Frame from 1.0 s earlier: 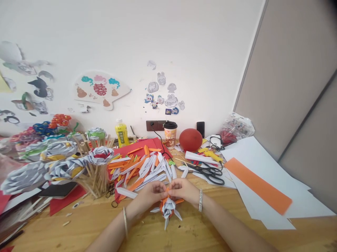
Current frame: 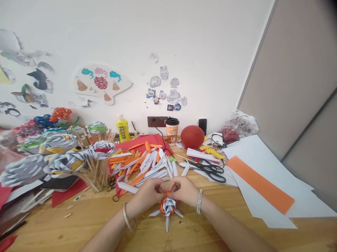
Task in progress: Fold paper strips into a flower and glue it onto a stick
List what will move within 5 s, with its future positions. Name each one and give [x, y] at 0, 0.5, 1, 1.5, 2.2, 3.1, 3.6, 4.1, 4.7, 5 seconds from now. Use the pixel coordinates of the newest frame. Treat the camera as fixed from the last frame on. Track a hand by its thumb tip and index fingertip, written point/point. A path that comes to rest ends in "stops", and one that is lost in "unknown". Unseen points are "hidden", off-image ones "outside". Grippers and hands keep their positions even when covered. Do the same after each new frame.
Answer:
orange and white paper flower: [168, 206] [167, 206] [167, 205] [167, 204] [167, 204] [169, 203] [169, 203] [168, 200] [161, 194] [173, 201]
folded white paper strip: [185, 171] [185, 171] [185, 171] [185, 171] [185, 171] [185, 171] [185, 171] [185, 171] [185, 171] [190, 178]
left hand: [167, 195]/[165, 196] [169, 189]/[164, 190] [169, 186]/[165, 191] [169, 187]/[165, 189] [169, 187]/[164, 190] [169, 186]/[164, 188] [168, 185]/[164, 187] [168, 185]/[163, 187] [166, 207]/[167, 188] [171, 210]/[175, 186]
right hand: [167, 197]/[170, 193] [167, 195]/[169, 194] [169, 193]/[165, 192] [167, 193]/[163, 196] [171, 195]/[164, 200] [178, 196]/[164, 199] [178, 195]/[165, 197] [180, 183]/[170, 179] [190, 166]/[188, 165] [192, 166]/[189, 166]

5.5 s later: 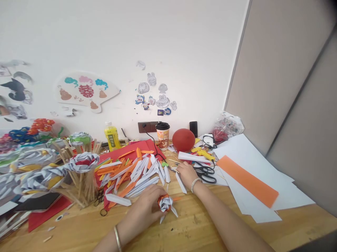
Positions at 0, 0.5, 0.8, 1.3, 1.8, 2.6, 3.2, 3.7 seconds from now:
orange and white paper flower: [165, 204] [159, 196] [159, 194] [159, 192] [157, 198] [157, 202] [156, 199] [156, 197]
left hand: [167, 209]/[170, 199] [158, 199]/[162, 192] [157, 196]/[162, 187] [156, 195]/[160, 185] [157, 189]/[158, 192] [156, 191]/[154, 197] [155, 191]/[155, 195] [154, 189]/[154, 193]
right hand: [180, 171]/[177, 172] [176, 171]/[176, 170] [176, 167]/[174, 169] [161, 185]/[161, 186] [160, 189]/[161, 193] [159, 192]/[157, 194] [159, 188]/[160, 192] [165, 180]/[165, 184]

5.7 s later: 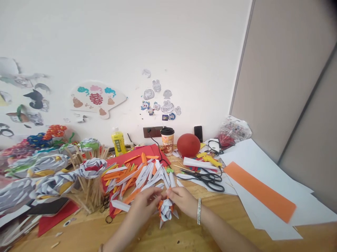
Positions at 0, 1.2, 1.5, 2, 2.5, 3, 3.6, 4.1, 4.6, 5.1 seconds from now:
orange and white paper flower: [166, 209] [163, 203] [165, 215] [166, 200] [164, 190] [165, 187] [169, 187] [167, 193] [163, 205] [164, 210]
left hand: [161, 195]/[163, 194] [164, 200]/[163, 201] [166, 201]/[161, 203] [159, 193]/[155, 192] [160, 194]/[159, 184] [153, 189]/[154, 185] [154, 188]/[155, 182] [155, 189]/[157, 185] [159, 196]/[161, 189] [163, 197]/[160, 198]

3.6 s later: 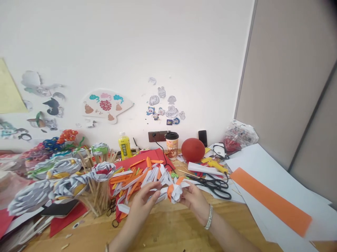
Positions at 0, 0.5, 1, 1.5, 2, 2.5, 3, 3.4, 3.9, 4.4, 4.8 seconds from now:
orange and white paper flower: [174, 192] [172, 198] [169, 210] [170, 215] [170, 223] [171, 223] [172, 223] [173, 228] [169, 223] [167, 222] [166, 221]
left hand: [160, 192]/[161, 186] [161, 194]/[162, 190] [165, 201]/[166, 193] [168, 202]/[166, 202] [171, 205]/[167, 207] [172, 206]/[168, 210] [172, 210]/[170, 213] [170, 214]/[169, 216] [170, 203]/[166, 210] [165, 202]/[162, 208] [164, 201]/[161, 207]
right hand: [178, 187]/[177, 187] [170, 200]/[169, 193] [171, 200]/[168, 197] [171, 203]/[172, 201] [170, 208]/[173, 205] [171, 210]/[171, 205] [172, 209]/[172, 208] [172, 212]/[174, 214] [171, 210]/[169, 211] [167, 208]/[165, 214] [167, 213]/[162, 213]

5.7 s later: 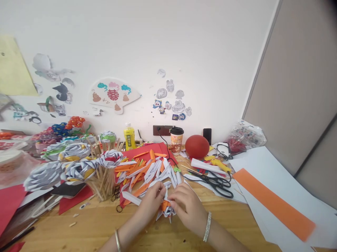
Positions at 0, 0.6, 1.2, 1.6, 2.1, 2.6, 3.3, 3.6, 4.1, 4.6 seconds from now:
orange and white paper flower: [167, 207] [167, 208] [171, 214] [171, 213] [169, 212] [170, 209] [170, 209] [170, 212] stops
short wooden stick: hidden hidden [185, 192] [181, 191] [170, 203] hidden hidden hidden hidden hidden
left hand: [167, 188]/[165, 195] [167, 189]/[164, 195] [174, 193]/[169, 200] [172, 191]/[168, 199] [170, 191]/[168, 198] [172, 197]/[174, 198] [168, 197]/[170, 203] [169, 198]/[170, 206] [171, 201]/[170, 208] [172, 202]/[168, 205]
right hand: [171, 201]/[166, 203] [169, 207]/[164, 204] [201, 172]/[197, 173] [182, 190]/[181, 192] [170, 206]/[174, 205] [174, 196]/[174, 200] [173, 194]/[171, 199] [172, 195]/[172, 200] stops

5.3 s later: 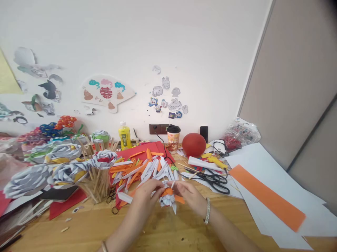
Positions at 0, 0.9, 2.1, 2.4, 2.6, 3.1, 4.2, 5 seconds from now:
orange and white paper flower: [168, 197] [170, 198] [174, 191] [169, 194] [164, 187] [171, 188] [170, 209] [172, 217]
left hand: [164, 188]/[165, 191] [165, 190]/[167, 196] [171, 217]/[173, 180] [171, 201]/[172, 183] [167, 193]/[165, 180] [164, 184]/[162, 179] [171, 195]/[169, 197] [171, 205]/[170, 202]
right hand: [178, 182]/[167, 184] [173, 185]/[167, 183] [180, 178]/[172, 181] [179, 179]/[170, 183] [178, 183]/[171, 184] [179, 181]/[175, 178] [171, 196]/[175, 194] [171, 203]/[173, 199]

